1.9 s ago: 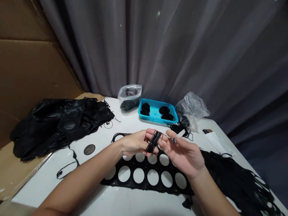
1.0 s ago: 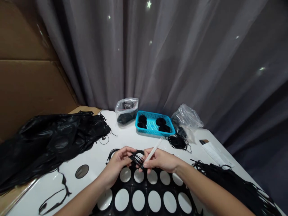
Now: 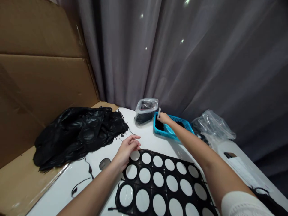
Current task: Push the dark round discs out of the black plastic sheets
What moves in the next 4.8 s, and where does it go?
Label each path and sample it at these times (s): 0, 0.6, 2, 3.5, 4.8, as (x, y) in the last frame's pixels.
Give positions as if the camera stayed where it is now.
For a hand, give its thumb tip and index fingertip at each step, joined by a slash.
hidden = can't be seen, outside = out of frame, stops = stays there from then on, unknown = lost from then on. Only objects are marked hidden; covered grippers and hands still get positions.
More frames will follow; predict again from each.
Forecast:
white pen-like tool: (159, 113) (176, 119) (147, 153) (177, 144) (168, 173)
left hand: (140, 140)/(140, 138) (138, 147)/(141, 144) (139, 184)/(141, 170) (145, 187)/(147, 172) (154, 183)/(159, 168)
right hand: (157, 119)/(157, 119) (166, 119)/(167, 122) (144, 149)/(141, 151) (171, 141)/(169, 143) (162, 166)/(159, 166)

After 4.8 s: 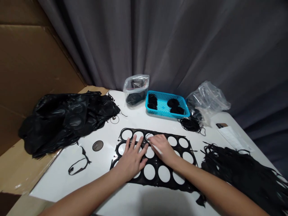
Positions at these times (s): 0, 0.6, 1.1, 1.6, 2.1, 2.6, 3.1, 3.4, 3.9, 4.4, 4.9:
white pen-like tool: (156, 148) (176, 137) (174, 140) (184, 128) (188, 140) (187, 141) (181, 149) (193, 132) (222, 124) (199, 141) (198, 142)
left hand: (145, 157)/(149, 145) (159, 156)/(160, 144) (156, 156)/(160, 144) (155, 156)/(159, 144) (168, 157)/(172, 146) (166, 157)/(173, 146) (166, 157)/(173, 145) (166, 157)/(172, 146) (169, 154)/(174, 144) (177, 156)/(183, 145) (177, 156)/(185, 145)
right hand: (151, 143)/(148, 143) (166, 138)/(165, 140) (164, 141)/(165, 145) (178, 127)/(175, 129) (176, 141)/(176, 143) (176, 142)/(178, 145) (174, 146)/(171, 144) (187, 128)/(184, 130) (210, 123)/(211, 125) (188, 141)/(188, 144) (187, 141)/(186, 144)

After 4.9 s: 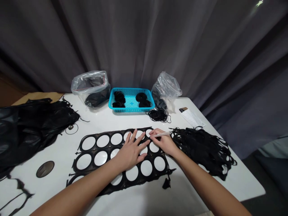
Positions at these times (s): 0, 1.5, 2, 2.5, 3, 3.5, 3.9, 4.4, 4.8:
white pen-like tool: (161, 134) (168, 152) (192, 138) (177, 170) (172, 189) (172, 155) (165, 175) (163, 184) (177, 142)
left hand: (145, 153)/(151, 140) (148, 168)/(155, 155) (151, 174)/(156, 159) (151, 189)/(161, 174) (150, 188)/(161, 175) (145, 203)/(153, 181) unknown
right hand: (151, 137)/(151, 140) (157, 153)/(156, 156) (180, 135)/(177, 137) (165, 171)/(163, 173) (162, 179)/(157, 177) (160, 157)/(159, 159) (150, 178)/(151, 182) (150, 184)/(150, 189) (165, 141)/(164, 143)

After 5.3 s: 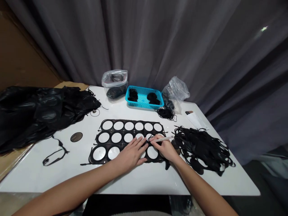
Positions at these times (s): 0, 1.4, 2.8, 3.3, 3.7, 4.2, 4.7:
white pen-like tool: (163, 139) (181, 111) (141, 140) (165, 114) (138, 136) (137, 142) (148, 115)
left hand: (147, 159)/(149, 144) (145, 163)/(150, 148) (135, 167)/(139, 153) (130, 174)/(137, 157) (126, 162)/(128, 148) (124, 162)/(128, 148) (122, 163)/(125, 148)
right hand: (152, 141)/(153, 144) (174, 108)/(177, 112) (144, 137)/(143, 141) (158, 115)/(158, 118) (130, 141)/(131, 143) (129, 145)/(129, 149) (138, 117)/(139, 121)

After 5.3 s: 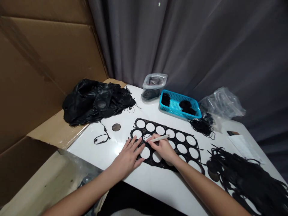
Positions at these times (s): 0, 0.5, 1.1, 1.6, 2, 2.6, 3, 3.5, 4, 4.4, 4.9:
white pen-like tool: (158, 139) (154, 152) (150, 129) (146, 135) (146, 136) (167, 113) (144, 148) (142, 154) (167, 127) (158, 153) (156, 160)
left hand: (143, 158)/(146, 145) (142, 158)/(146, 145) (137, 156)/(137, 143) (137, 156)/(137, 144) (137, 156)/(137, 143) (132, 151)/(134, 143) (129, 167)/(131, 158) (129, 167)/(132, 158) (127, 166)/(131, 158) (141, 172)/(145, 161) (140, 172)/(145, 161)
right hand: (150, 141)/(149, 143) (150, 142)/(147, 143) (141, 131)/(143, 135) (138, 138)/(138, 141) (138, 139)/(137, 141) (156, 112)/(156, 116) (135, 150)/(135, 156) (134, 156)/(134, 161) (155, 125)/(154, 130) (147, 155)/(148, 160) (146, 160)/(146, 165)

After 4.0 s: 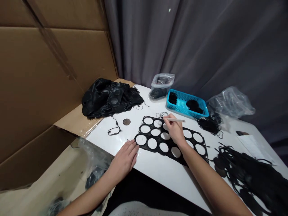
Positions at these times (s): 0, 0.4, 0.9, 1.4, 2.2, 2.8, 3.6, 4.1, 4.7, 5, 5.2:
white pen-like tool: (175, 120) (165, 144) (163, 149) (192, 125) (179, 149) (176, 157) (178, 152) (173, 159) (205, 126) (230, 116) (231, 119)
left hand: (137, 153)/(140, 147) (150, 160)/(153, 151) (149, 159)/(153, 150) (148, 157)/(153, 151) (159, 161)/(164, 153) stops
right hand: (163, 119)/(162, 123) (155, 144)/(156, 149) (154, 149)/(154, 153) (178, 122)/(177, 127) (167, 149)/(167, 152) (167, 152)/(165, 155) (168, 150)/(168, 154) (167, 154)/(163, 155) (189, 124)/(193, 129) (215, 115)/(219, 119) (220, 119)/(224, 122)

